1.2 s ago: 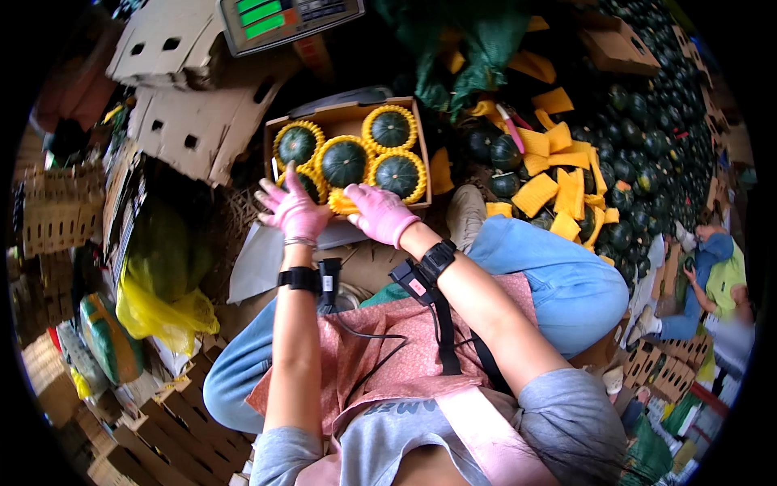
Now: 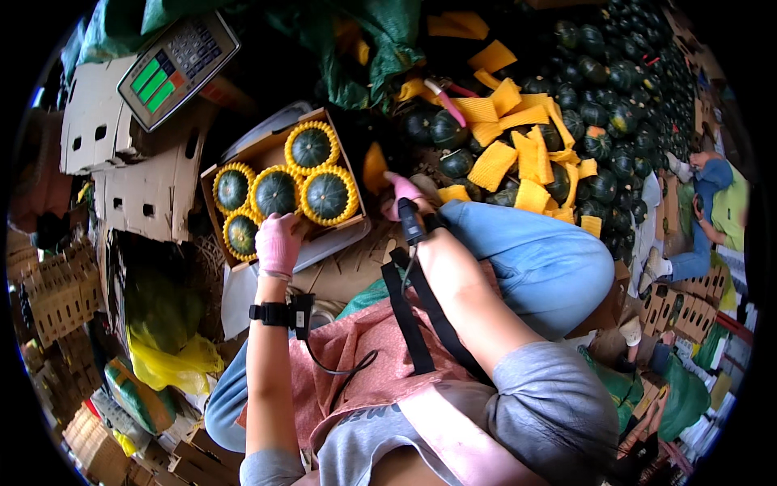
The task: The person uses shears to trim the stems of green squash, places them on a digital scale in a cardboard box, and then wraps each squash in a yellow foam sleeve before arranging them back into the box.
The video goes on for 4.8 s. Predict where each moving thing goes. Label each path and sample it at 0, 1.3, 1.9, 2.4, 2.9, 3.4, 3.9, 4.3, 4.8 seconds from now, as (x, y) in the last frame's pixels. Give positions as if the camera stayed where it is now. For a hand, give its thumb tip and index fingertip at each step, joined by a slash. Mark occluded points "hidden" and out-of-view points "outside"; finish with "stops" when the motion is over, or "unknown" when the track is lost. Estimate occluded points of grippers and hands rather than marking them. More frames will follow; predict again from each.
yellow foam net sleeve: (375, 168) (297, 219) (305, 221) (322, 207) (334, 216) (312, 205) (319, 218) (326, 228) (305, 196)
left hand: (304, 226)/(298, 222) (284, 227)/(295, 211) (300, 235)/(305, 230) (299, 235)/(302, 215) (311, 231)/(317, 204) (291, 219)/(250, 189) (273, 196)/(296, 192) (294, 219)/(309, 225) (278, 200)/(269, 195)
right hand: (388, 172)/(384, 196) (301, 253)/(306, 214) (307, 247)/(306, 220) (338, 217)/(332, 198) (340, 203)/(341, 189) (310, 229)/(310, 200) (316, 208)/(304, 215) (311, 195)/(317, 219) (306, 195)/(302, 182)

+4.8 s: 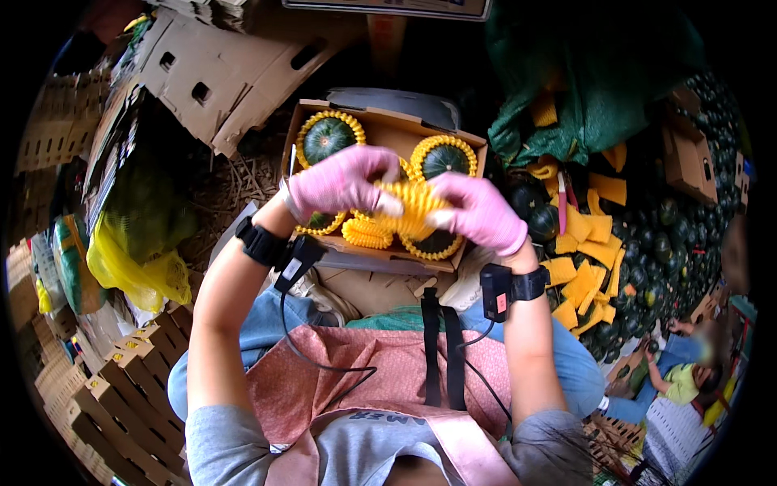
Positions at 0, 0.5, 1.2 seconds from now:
yellow foam net sleeve: (410, 207) (393, 142) (416, 161)
left hand: (402, 211)/(384, 187) (378, 131)/(378, 125) (366, 250)/(372, 245)
right hand: (427, 219)/(428, 200) (412, 138)/(410, 132) (456, 215)/(461, 205)

